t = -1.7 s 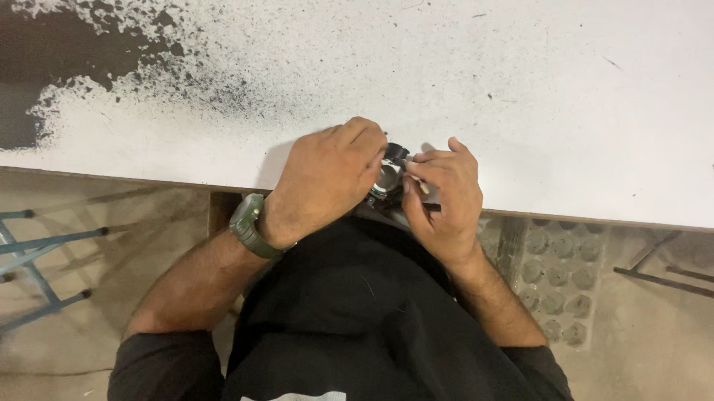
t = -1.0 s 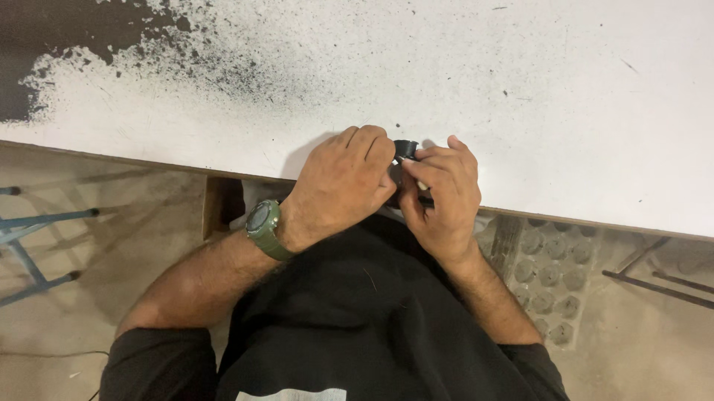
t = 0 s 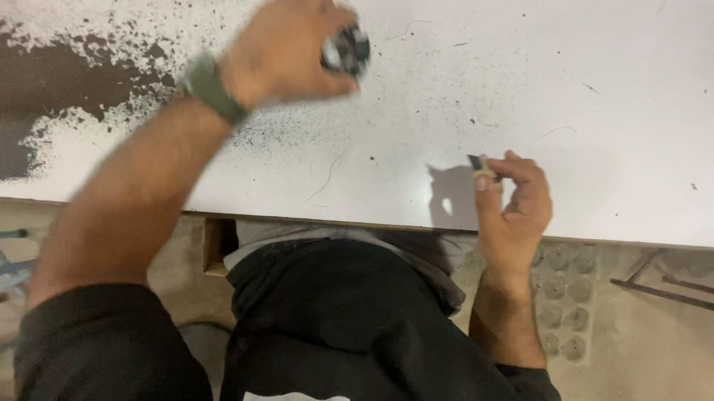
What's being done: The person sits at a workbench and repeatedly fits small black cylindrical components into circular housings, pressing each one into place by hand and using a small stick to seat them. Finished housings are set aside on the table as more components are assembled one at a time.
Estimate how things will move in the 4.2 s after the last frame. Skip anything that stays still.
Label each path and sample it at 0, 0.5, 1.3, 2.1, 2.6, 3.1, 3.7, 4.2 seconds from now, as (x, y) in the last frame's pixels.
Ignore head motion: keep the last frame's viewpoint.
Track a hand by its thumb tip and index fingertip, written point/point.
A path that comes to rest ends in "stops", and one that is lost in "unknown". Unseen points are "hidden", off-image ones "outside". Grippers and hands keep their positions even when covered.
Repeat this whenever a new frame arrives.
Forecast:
black circular housing with metal centre: (346, 51) (393, 181) (391, 188) (397, 184) (388, 190) stops
small stick tool with blade tip: (482, 168) (424, 187) (417, 203) (422, 201) (431, 202) (421, 193) stops
left hand: (354, 126)/(354, 59) (402, 188)/(389, 169) (384, 191)/(384, 178) (389, 187)/(387, 176) (380, 184)/(372, 162) (377, 181)/(377, 161) (383, 167)/(382, 160) (383, 178)/(384, 168)
right hand: (481, 174)/(489, 168) (415, 182)/(420, 169) (407, 198)/(411, 186) (412, 197)/(416, 187) (420, 194)/(423, 184) (411, 187)/(413, 177) stops

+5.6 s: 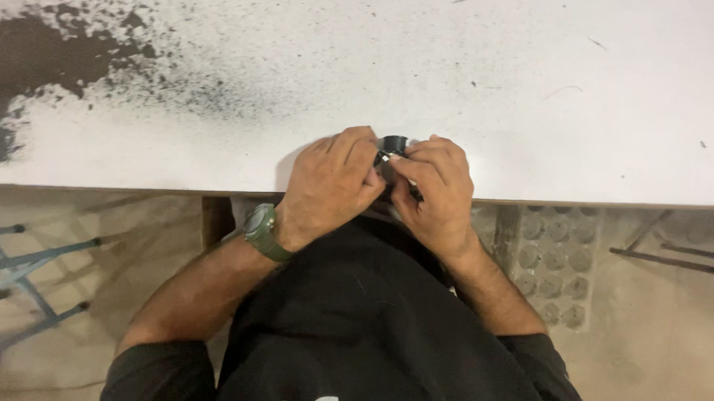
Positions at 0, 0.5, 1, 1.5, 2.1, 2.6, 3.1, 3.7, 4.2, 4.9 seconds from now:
black circular housing with metal centre: (389, 163) outside hidden hidden hidden hidden hidden hidden hidden hidden
small stick tool with blade tip: hidden hidden (479, 130) (406, 140) (416, 140) (416, 187) (412, 189) (412, 197) (425, 170) (414, 142)
left hand: (371, 167)/(369, 151) (326, 125)/(323, 95) unknown
right hand: (399, 170)/(398, 161) outside (478, 149)/(477, 137) (386, 183)/(400, 148) (393, 173)/(408, 146) (407, 183)/(415, 176) (401, 184)/(403, 175) (402, 184)/(401, 182) (417, 172)/(412, 164) (391, 176)/(403, 150)

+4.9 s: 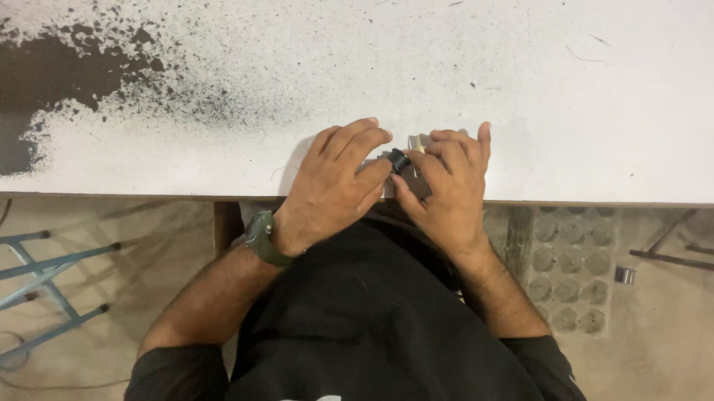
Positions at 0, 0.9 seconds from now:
small stick tool with blade tip: (417, 145) (423, 191)
right hand: (395, 179)/(406, 153) (413, 186)/(415, 176)

